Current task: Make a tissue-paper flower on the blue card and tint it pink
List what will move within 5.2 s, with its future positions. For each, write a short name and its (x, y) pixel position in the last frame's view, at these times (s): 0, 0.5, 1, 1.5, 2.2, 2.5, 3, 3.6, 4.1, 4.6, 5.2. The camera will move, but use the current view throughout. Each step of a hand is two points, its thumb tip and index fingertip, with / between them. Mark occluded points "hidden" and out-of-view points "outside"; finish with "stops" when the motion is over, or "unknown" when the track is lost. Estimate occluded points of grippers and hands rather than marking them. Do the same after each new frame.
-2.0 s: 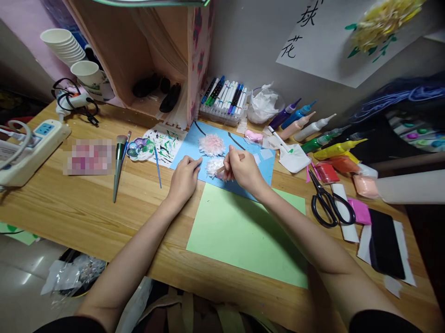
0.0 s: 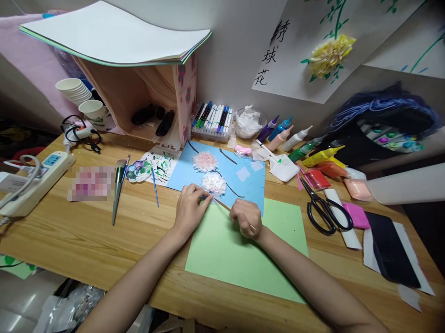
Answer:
wooden craft stick tool: (229, 209) (226, 202) (226, 189) (223, 181) (222, 200) (222, 197) (216, 183) (251, 175) (243, 185) (236, 197) (225, 200)
small white tissue square: (213, 198) (211, 192) (218, 189) hidden hidden hidden hidden hidden hidden hidden hidden
small white tissue square: (243, 174) (243, 174) (243, 174) (243, 174) (243, 174) (243, 174) (242, 173) (242, 172) (222, 189) (216, 196) (211, 192)
left hand: (211, 196)/(211, 198) (208, 189)/(207, 188) (195, 187)/(199, 184) (195, 187)/(199, 185) (195, 188)/(199, 185) (195, 187)/(199, 185) (196, 187)/(200, 185) (196, 186)/(199, 185) (212, 194)/(213, 185) (212, 195)/(211, 198) (208, 188)/(206, 191)
right hand: (240, 212)/(235, 225) (231, 206)/(227, 217) (230, 174)/(230, 196) (225, 159)/(226, 182) (225, 201)/(228, 215) (226, 198)/(228, 211) (212, 160)/(218, 181) (245, 180)/(248, 180) (234, 191)/(240, 191) (248, 200)/(236, 209) (233, 206)/(228, 216)

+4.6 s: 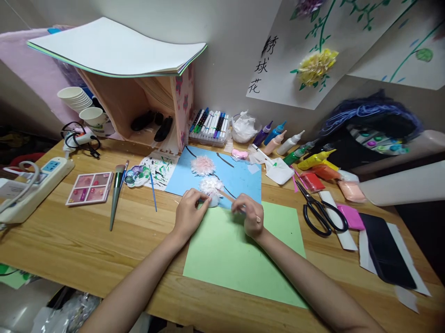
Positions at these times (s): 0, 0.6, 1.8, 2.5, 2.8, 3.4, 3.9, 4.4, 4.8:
wooden craft stick tool: (233, 201) (222, 204) (218, 200) (217, 203) (217, 202) (211, 187) (262, 179) (258, 171) (241, 192)
small white tissue square: (252, 168) (252, 168) (252, 168) (252, 168) (252, 168) (252, 168) (252, 168) (252, 167) (222, 196)
left hand: (209, 198)/(209, 202) (205, 192)/(204, 194) (199, 192)/(199, 193) (199, 192)/(200, 193) (199, 192)/(200, 193) (199, 192)/(200, 193) (199, 192)/(199, 193) (198, 190)/(199, 191) (215, 202)/(215, 192)
right hand: (244, 203)/(234, 212) (230, 209)/(225, 219) (226, 196)/(227, 214) (226, 204)/(224, 218) (226, 201)/(223, 215) (211, 167)/(215, 190) (254, 172)/(252, 179) (256, 174)/(252, 175) (233, 200)/(240, 198)

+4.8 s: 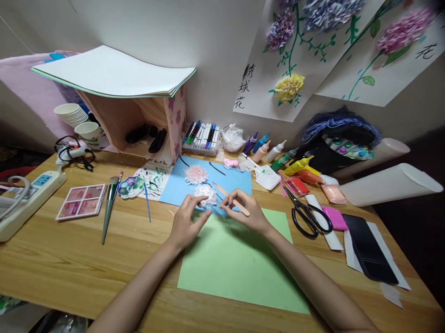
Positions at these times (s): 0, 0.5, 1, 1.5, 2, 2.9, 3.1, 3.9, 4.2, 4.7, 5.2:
wooden craft stick tool: (232, 199) (227, 208) (216, 211) (215, 211) (210, 197) (248, 169) (246, 166) (228, 202) (225, 211) (220, 209) (218, 207)
small white tissue square: hidden hidden hidden hidden hidden (243, 164) (243, 161) (215, 210) (210, 203) stops
left hand: (208, 210)/(208, 200) (208, 207)/(207, 209) (203, 201)/(202, 203) (195, 199)/(195, 198) (194, 200)/(194, 196) (193, 198)/(191, 194) (193, 198)/(192, 194) (211, 210)/(211, 213) (208, 203)/(208, 204) (205, 200)/(204, 201) (195, 198)/(196, 197)
right hand: (225, 207)/(231, 205) (231, 210)/(228, 219) (224, 215)/(223, 226) (222, 211)/(220, 223) (213, 177)/(214, 198) (242, 171)/(242, 172) (244, 168)/(242, 170) (225, 210)/(224, 211) (241, 214)/(232, 226) (231, 213)/(226, 224) (224, 207)/(224, 220)

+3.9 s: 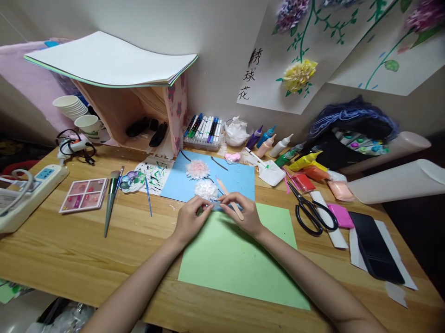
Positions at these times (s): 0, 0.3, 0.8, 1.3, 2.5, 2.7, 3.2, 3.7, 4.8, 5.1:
wooden craft stick tool: (229, 198) (226, 206) (221, 204) (219, 202) (256, 160) (253, 156) (235, 198) (223, 205) stops
small white tissue square: (216, 205) (211, 199) (208, 197) (210, 196) hidden hidden hidden hidden hidden hidden
small white tissue square: hidden hidden hidden hidden (249, 157) (247, 157) (218, 204) (212, 208) (209, 198) (213, 200)
left hand: (211, 206)/(212, 208) (209, 198)/(208, 199) (205, 195)/(205, 196) (196, 193)/(197, 192) (190, 192)/(191, 191) (191, 191)/(191, 190) (212, 208)/(213, 201) (209, 207)/(209, 210) (207, 196)/(205, 196) (193, 190)/(195, 180)
right hand: (226, 206)/(225, 207) (242, 210)/(233, 222) (232, 209)/(227, 220) (225, 203)/(224, 216) (254, 165)/(253, 164) (252, 160)/(250, 163) (230, 202)/(231, 203) (237, 203)/(231, 219) (232, 210)/(229, 222) (229, 208)/(227, 219)

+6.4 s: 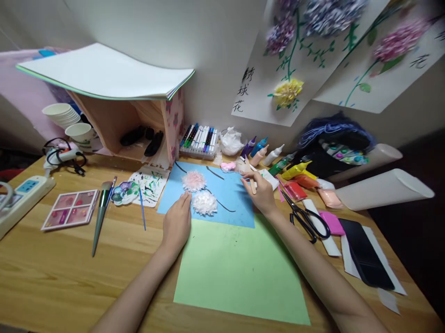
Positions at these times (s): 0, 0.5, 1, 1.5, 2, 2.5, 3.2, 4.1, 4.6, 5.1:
wooden craft stick tool: (250, 178) (224, 157) (226, 164) (228, 193) (218, 203) (230, 217) (228, 218) (237, 222) (225, 224) (223, 221)
small white tissue square: (218, 160) (218, 158) (222, 166) (215, 195) (197, 206) (200, 214) (221, 235) (217, 222) (213, 223) (214, 225)
left hand: (187, 207)/(192, 195) (182, 212)/(192, 197) (183, 208)/(191, 195) (213, 198)/(213, 198) (192, 214)/(193, 215) (196, 218)/(198, 221) (216, 232)/(217, 233) (208, 218)/(207, 221) (207, 216)/(207, 219) (191, 208)/(195, 200)
right hand: (242, 180)/(242, 179) (223, 166)/(222, 168) (224, 169)/(222, 170) (221, 200)/(225, 198) (234, 207)/(224, 217) (248, 220)/(237, 230) (242, 212)/(235, 227) (250, 213)/(243, 230) (236, 222)/(234, 234) (232, 220)/(231, 231)

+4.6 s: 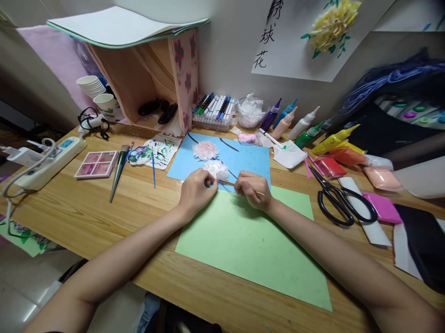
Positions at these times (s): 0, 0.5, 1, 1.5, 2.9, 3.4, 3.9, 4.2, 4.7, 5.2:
wooden craft stick tool: (232, 185) (229, 183) (232, 179) (228, 181) (231, 178) (219, 175) (224, 163) (244, 175) (240, 179) (242, 189)
small white tissue square: hidden hidden hidden hidden hidden hidden (232, 177) (233, 177) (222, 185) (220, 184)
left hand: (214, 181)/(214, 184) (198, 173)/(203, 166) (199, 173)/(203, 166) (199, 173)/(202, 167) (199, 172)/(203, 168) (199, 173)/(203, 168) (199, 173)/(202, 167) (199, 172)/(202, 167) (224, 190)/(223, 186) (218, 184)/(216, 188)
right hand: (243, 182)/(241, 197) (239, 179)/(238, 195) (246, 167)/(240, 191) (239, 173)/(237, 194) (233, 165)/(238, 190) (220, 159)/(228, 182) (222, 141)/(230, 166) (236, 184)/(237, 179) (230, 185)/(234, 183) (257, 186)/(246, 202)

